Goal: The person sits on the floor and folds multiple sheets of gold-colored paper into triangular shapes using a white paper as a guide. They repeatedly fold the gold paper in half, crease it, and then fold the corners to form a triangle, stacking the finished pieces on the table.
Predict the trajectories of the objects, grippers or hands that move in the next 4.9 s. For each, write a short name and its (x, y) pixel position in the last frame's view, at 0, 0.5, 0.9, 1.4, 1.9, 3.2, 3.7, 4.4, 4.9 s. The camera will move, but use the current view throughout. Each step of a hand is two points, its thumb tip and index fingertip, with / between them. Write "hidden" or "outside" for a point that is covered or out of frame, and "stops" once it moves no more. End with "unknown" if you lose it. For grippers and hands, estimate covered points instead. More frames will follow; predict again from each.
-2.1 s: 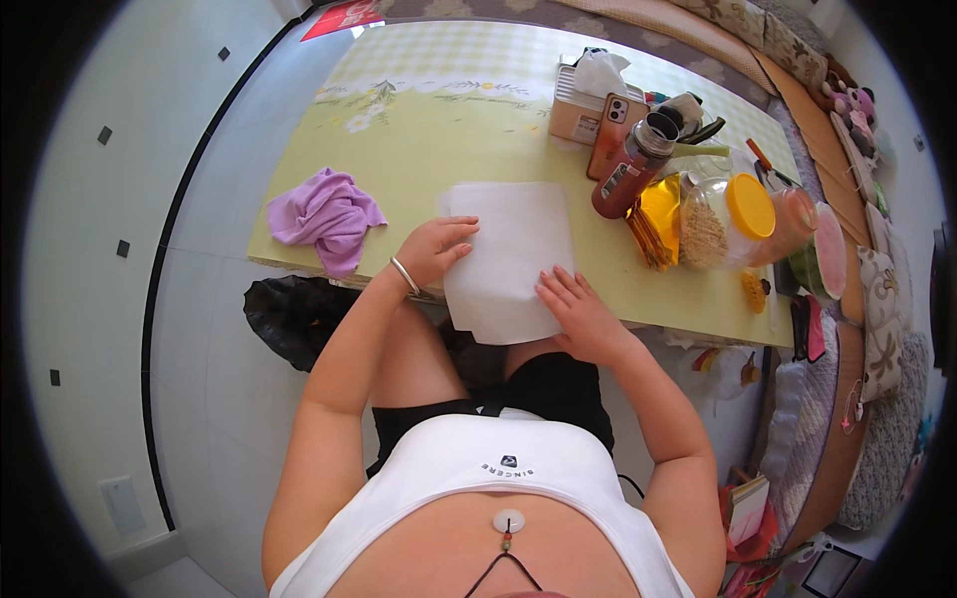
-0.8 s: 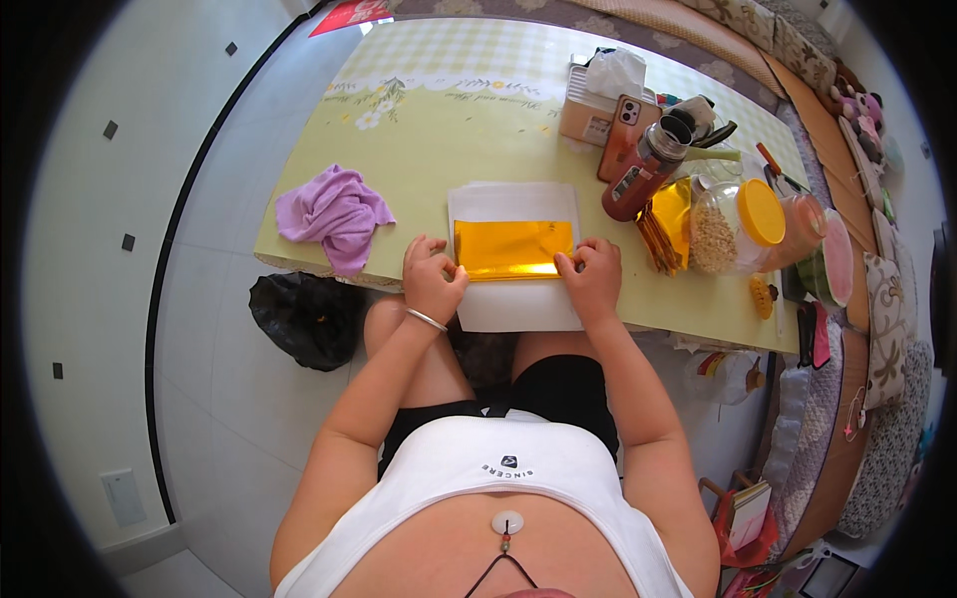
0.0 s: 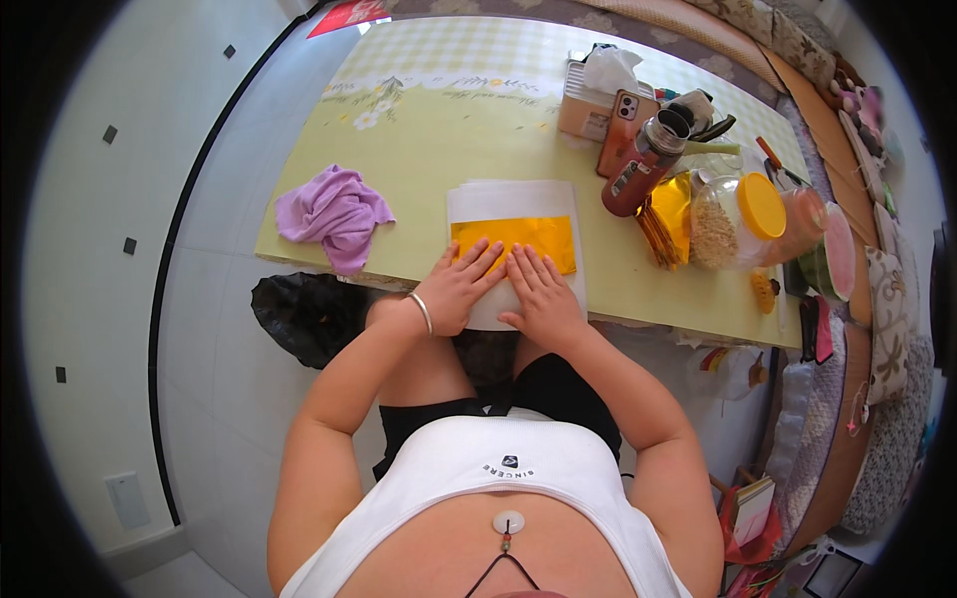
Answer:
gold foil paper sheet with white back: (513, 242) (509, 246) (516, 237) (514, 243) (514, 255) (518, 267) (515, 266) (519, 264) (515, 256)
left hand: (476, 306)/(501, 259) (459, 243)/(453, 216) (467, 224)/(467, 223) (465, 230)/(462, 233) (471, 253)/(456, 256) (470, 268)/(463, 253) (452, 285)/(484, 261) (500, 286)/(488, 273) (498, 251)/(515, 254)
right hand: (503, 313)/(510, 260) (559, 244)/(565, 218) (565, 232)/(565, 222) (568, 231)/(567, 238) (570, 251)/(577, 259) (567, 268)/(578, 262) (535, 305)/(547, 256) (566, 273)/(566, 261) (590, 282)/(577, 253)

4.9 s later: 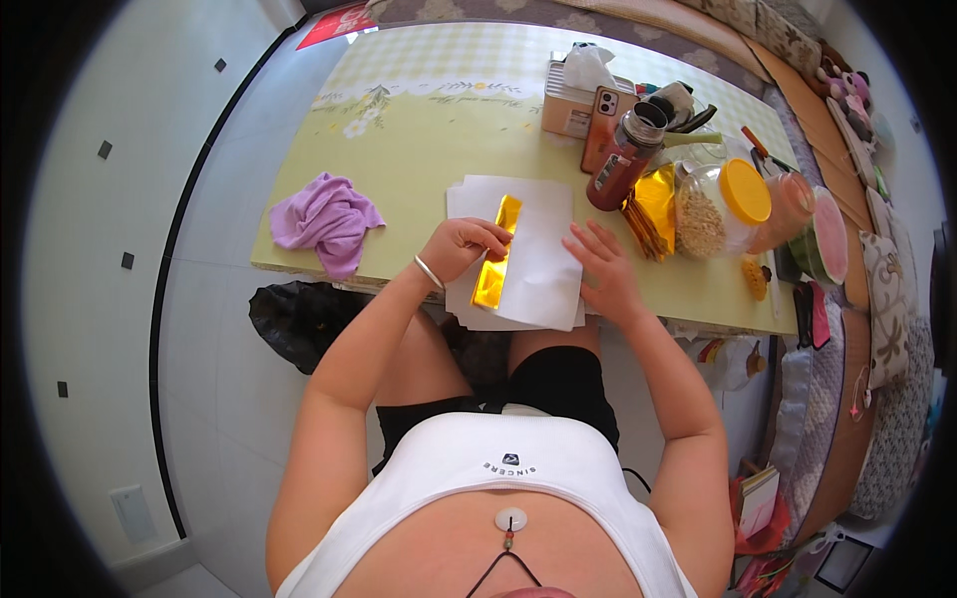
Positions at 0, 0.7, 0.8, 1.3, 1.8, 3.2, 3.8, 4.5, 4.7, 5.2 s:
gold foil paper sheet with white back: (504, 254) (507, 251) (510, 252) (515, 251) (513, 250) (510, 237) (505, 231) (506, 232) (508, 238) (503, 253)
left hand: (487, 250)/(504, 252) (474, 292)/(479, 286) (474, 290)/(479, 286) (477, 251)/(465, 245) (527, 313)/(520, 260) (526, 289)/(525, 275) (523, 262)/(514, 267) (521, 257)/(512, 263) (496, 274)/(493, 263) (468, 293)/(479, 279)
right hand: (579, 276)/(565, 249) (529, 308)/(531, 299) (533, 307)/(536, 295) (549, 256)/(558, 255) (552, 250)/(566, 253) (553, 286)/(553, 274) (550, 264)/(556, 242) (517, 311)/(530, 251) (521, 320)/(509, 269) (516, 290)/(518, 279)

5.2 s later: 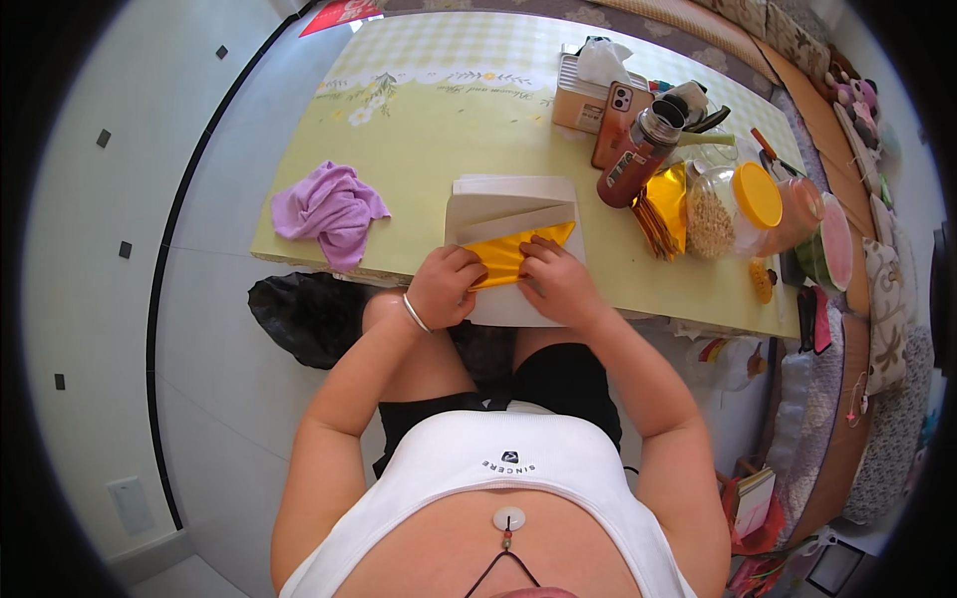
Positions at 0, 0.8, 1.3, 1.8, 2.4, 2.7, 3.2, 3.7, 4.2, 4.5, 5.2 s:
gold foil paper sheet with white back: (510, 248) (512, 238) (513, 236) (512, 251) (521, 253) (523, 252) (521, 249) (517, 209) (512, 215) (525, 232) (666, 226)
left hand: (473, 288)/(485, 274) (481, 243)/(477, 225) (480, 253)/(486, 241) (494, 246)/(487, 225) (489, 268)/(499, 240) (481, 270)/(481, 244) (482, 262)/(485, 248) (469, 223)/(465, 221) (461, 227)/(461, 221) (470, 246)/(468, 242) (634, 254)/(628, 254)
right hand: (522, 285)/(525, 275) (511, 268)/(515, 252) (509, 266)/(503, 238) (529, 260)/(522, 229) (545, 265)/(540, 230) (560, 260)/(561, 222) (560, 249)/(558, 228) (564, 214)/(566, 212) (569, 223)/(566, 223) (575, 239)/(572, 238) (523, 287)/(525, 259)

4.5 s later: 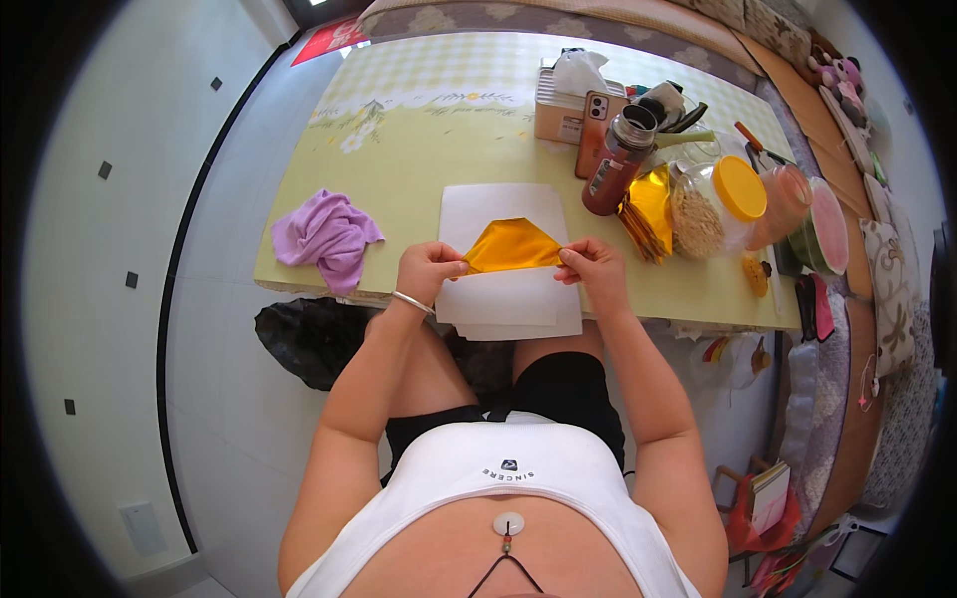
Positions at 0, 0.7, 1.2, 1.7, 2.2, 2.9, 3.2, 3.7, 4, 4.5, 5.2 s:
gold foil paper sheet with white back: (513, 247) (649, 229) (653, 205) stops
gold foil paper sheet with white back: (502, 277) (502, 277) (502, 277) (504, 246) (491, 241) (486, 243) (487, 242) (488, 241) (487, 246) (493, 243) (500, 234)
left hand: (462, 264)/(460, 260) (622, 259)/(616, 260) (649, 240)/(646, 246) (461, 311)/(465, 254) (449, 265)/(440, 265) (449, 264)/(434, 265) (452, 259)/(436, 240) (498, 300)/(495, 258) (471, 315)/(463, 258) (445, 248)/(440, 233) (452, 223)/(457, 187)
right hand: (563, 249)/(561, 249) (519, 300)/(519, 273) (519, 306)/(514, 272) (529, 282)/(522, 275) (553, 263)/(558, 252) (549, 251)/(558, 260) (550, 253)/(559, 262) (538, 252)/(541, 233) (507, 297)/(519, 241) (539, 242)/(550, 215) (547, 230)/(567, 211)

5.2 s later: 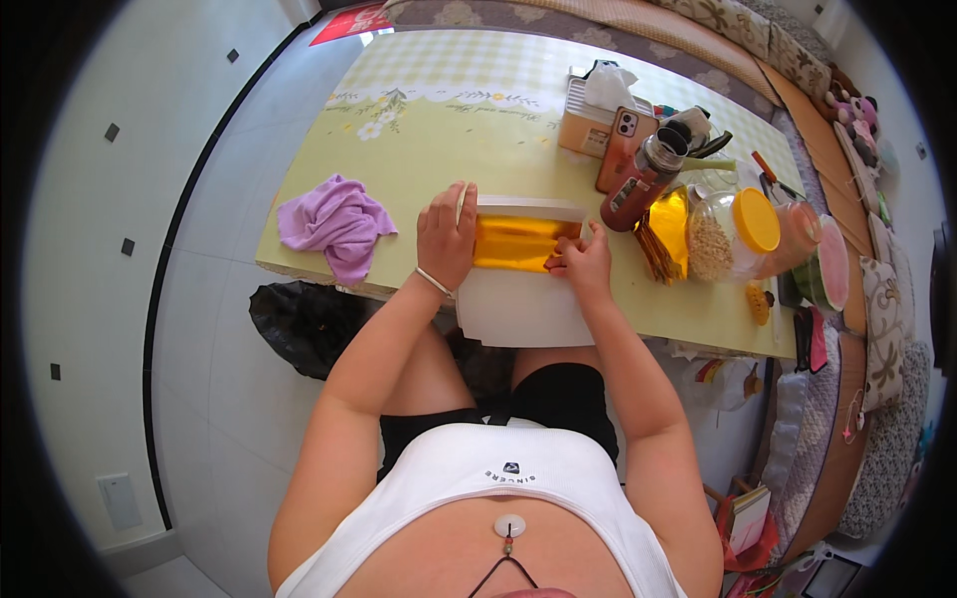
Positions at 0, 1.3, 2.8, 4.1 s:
gold foil paper sheet with white back: (520, 241) (518, 248) (518, 274) (515, 284)
left hand: (469, 224)/(478, 187) (474, 252)/(468, 232) (468, 263)/(456, 268) (476, 290)/(455, 282)
right hand: (562, 240)/(583, 223) (566, 238)/(573, 226) (561, 274)/(571, 280) (564, 282)/(571, 288)

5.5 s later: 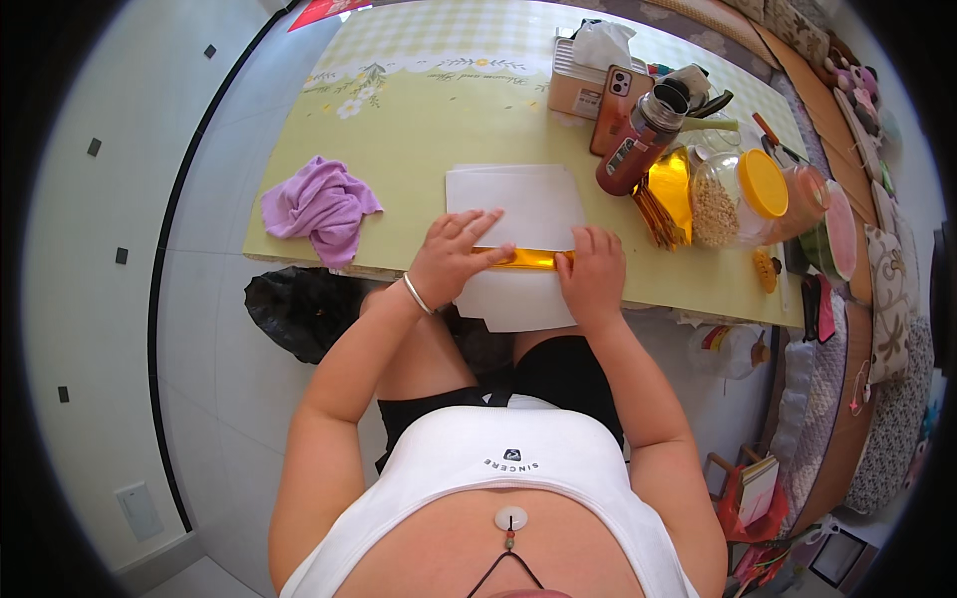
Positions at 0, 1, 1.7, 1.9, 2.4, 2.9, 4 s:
gold foil paper sheet with white back: (519, 259) (523, 254) (527, 233) (532, 237) (514, 238) (503, 230) (507, 229)
left hand: (479, 252)/(502, 243) (513, 265)/(511, 257) (514, 272)/(513, 242) (505, 292)/(502, 272) (487, 251)/(483, 245) (482, 244)/(468, 204) (515, 306)/(509, 237)
right hand: (561, 253)/(573, 232) (561, 265)/(565, 257) (555, 282)/(558, 281) (538, 280)/(540, 277) (556, 234)/(565, 236) (527, 210)/(539, 208) (515, 273)/(527, 217)

